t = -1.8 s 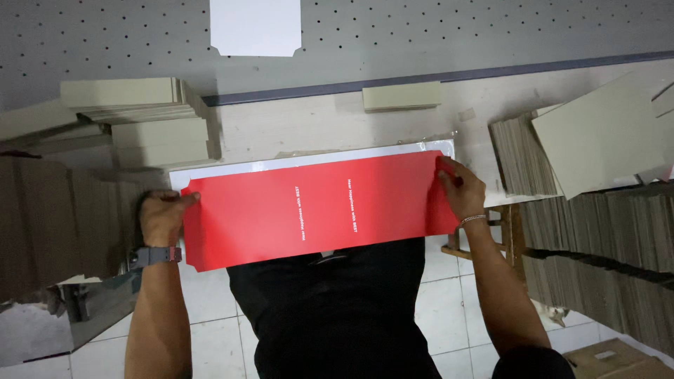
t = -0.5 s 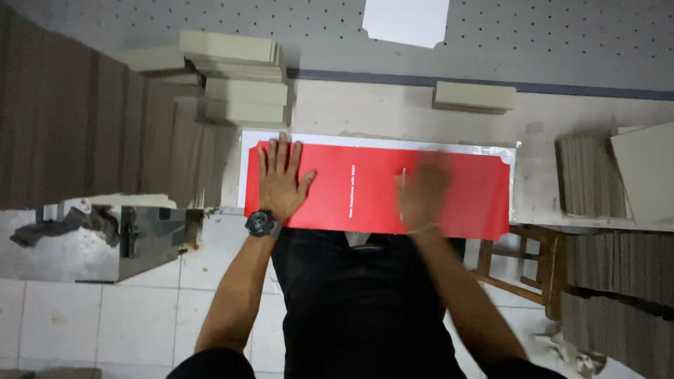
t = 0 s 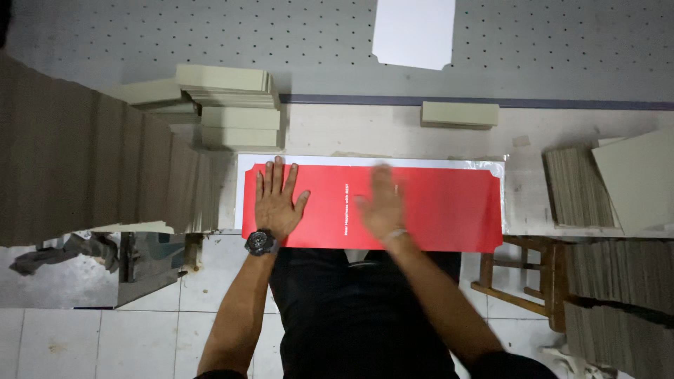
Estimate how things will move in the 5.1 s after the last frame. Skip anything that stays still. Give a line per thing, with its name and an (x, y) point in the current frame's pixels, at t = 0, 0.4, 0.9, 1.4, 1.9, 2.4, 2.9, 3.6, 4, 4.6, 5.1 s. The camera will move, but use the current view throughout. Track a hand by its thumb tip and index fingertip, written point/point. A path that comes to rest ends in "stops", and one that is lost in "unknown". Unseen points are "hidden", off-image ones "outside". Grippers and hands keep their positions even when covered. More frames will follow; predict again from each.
red printed cover sheet with white back: (372, 207) (367, 211) (363, 208) (367, 212) (371, 214) (389, 163) (480, 30) stops
narrow grey cardboard strip: hidden hidden hidden hidden hidden hidden hidden (481, 92) (506, 198) (394, 214) (384, 220)
narrow grey cardboard strip: hidden hidden hidden hidden hidden hidden hidden (450, 107) (473, 112) (367, 212) (363, 221)
left hand: (309, 192)/(296, 164) (309, 191)/(295, 163) (309, 190)/(296, 162) (307, 194)/(294, 166) (281, 242)/(288, 216) (239, 158)/(237, 143) outside (429, 117)/(430, 89) (442, 116)/(446, 104) (355, 223)/(354, 222) (356, 232)/(356, 240)
right hand: (360, 196)/(377, 168) (451, 192)/(479, 169) (345, 194)/(365, 168) (355, 205)/(378, 173) (465, 244)/(469, 211) (549, 173)/(555, 153) (520, 19)/(547, 0) (488, 122)/(500, 98) (499, 204)/(502, 201) (396, 213)/(401, 220) (386, 220)/(400, 228)

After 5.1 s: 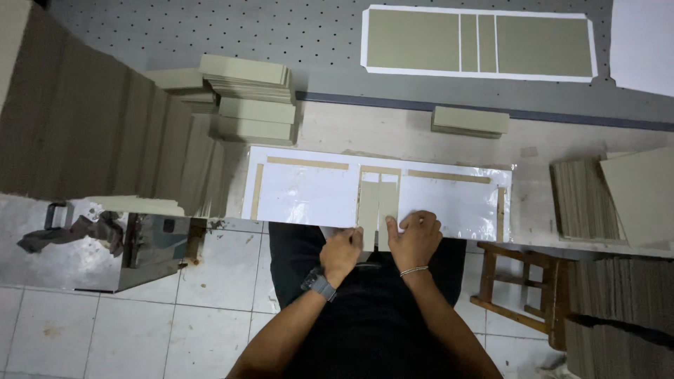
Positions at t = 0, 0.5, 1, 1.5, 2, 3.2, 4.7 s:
narrow grey cardboard strip: (389, 216) (389, 212) (389, 205) (391, 203) stops
narrow grey cardboard strip: (368, 216) (368, 212) (368, 204) (368, 200) stops
large grey cardboard panel: (642, 198) (642, 198) (642, 198) (642, 198) (660, 192) (535, 308) (446, 207)
large grey cardboard panel: hidden hidden hidden hidden hidden outside (302, 200)
left hand: (359, 229)/(358, 239) (369, 251)/(372, 207) (365, 244)/(374, 201) (393, 244)/(403, 191) (533, 240)/(556, 211) (607, 143)/(627, 138) (322, 223)/(315, 216)
right hand: (390, 220)/(403, 228) (382, 216)/(385, 193) (380, 211)/(386, 188) (475, 218)/(495, 196) (637, 242)/(645, 215) (556, 348)/(562, 365) (473, 256)/(475, 260)

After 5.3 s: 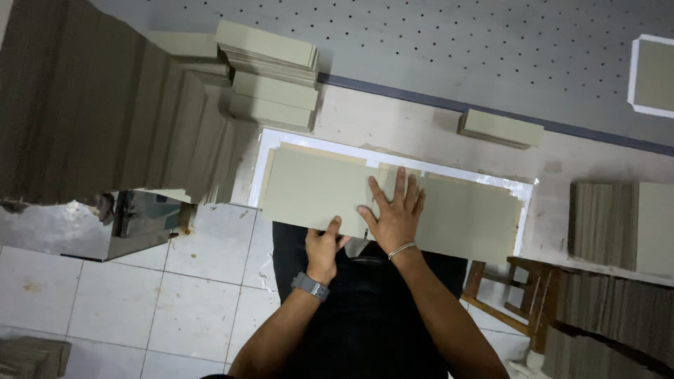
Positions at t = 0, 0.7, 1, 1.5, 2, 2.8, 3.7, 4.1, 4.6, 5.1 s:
red printed cover sheet with white back: hidden (131, 12) (131, 12) (131, 12) (131, 12) (131, 12) (131, 12) (131, 12) (131, 12) outside
narrow grey cardboard strip: (386, 205) (401, 208) stops
large grey cardboard panel: (467, 218) (466, 220) (466, 222) (468, 221) (470, 217) (446, 213) stops
left hand: (341, 215)/(330, 215) (350, 233)/(341, 227) (365, 199)/(354, 178) (369, 195)/(361, 174) (369, 181)/(367, 163) (352, 158)/(346, 146) (351, 161)/(339, 146) (348, 154)/(335, 139) stops
right hand: (359, 207)/(371, 178) (435, 220)/(457, 197) (437, 221)/(457, 203) (437, 214)/(456, 196) (438, 208)/(433, 192) (398, 162)/(405, 141) (293, 48)/(280, 13) (258, 40)/(240, 6) (252, 48)/(237, 12) (277, 15)/outside

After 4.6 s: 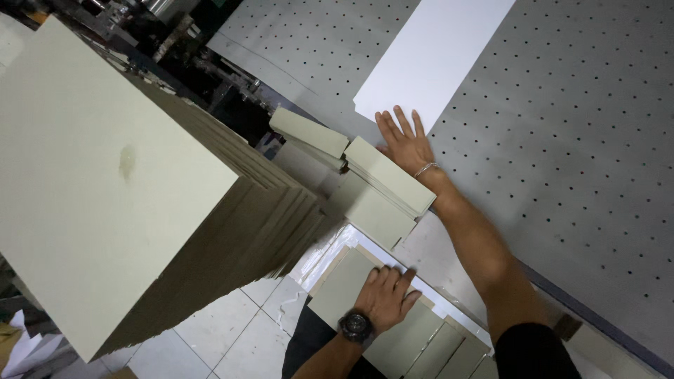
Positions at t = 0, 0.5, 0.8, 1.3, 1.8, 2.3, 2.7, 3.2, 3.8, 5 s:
red printed cover sheet with white back: (439, 47) (473, 35) (487, 30) (513, 94) (515, 207) (528, 314) outside outside outside (438, 370)
left hand: (419, 293)/(413, 268) (417, 295)/(411, 271) (416, 294)/(411, 269) (419, 298)/(414, 272) (475, 296)/(477, 247) (474, 292)/(510, 276) (468, 284)/(505, 280) (386, 292)/(385, 264) (354, 257)/(342, 240) (353, 259)/(339, 244)
right hand: (376, 146)/(378, 114) (413, 132)/(412, 99) (429, 114)/(405, 86) (525, 185)/(521, 144) (524, 297)/(519, 268) outside outside outside outside outside

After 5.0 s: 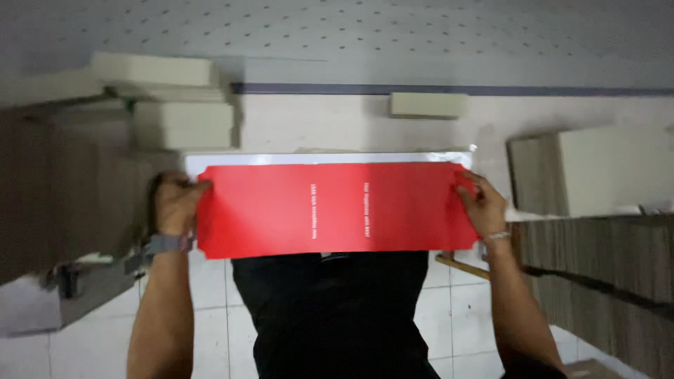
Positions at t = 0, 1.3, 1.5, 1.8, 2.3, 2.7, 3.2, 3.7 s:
left hand: (212, 183)/(196, 183) (209, 180)/(192, 179) (207, 181)/(190, 180) (208, 178)/(182, 173) (249, 179)/(225, 159) (257, 179)/(233, 156) stops
right hand: (458, 185)/(463, 172) (451, 182)/(459, 168) (453, 180)/(466, 161) (315, 190)/(334, 161) (260, 201)/(273, 167) (343, 187)/(359, 158) (365, 191)/(387, 164) (308, 199)/(329, 167)

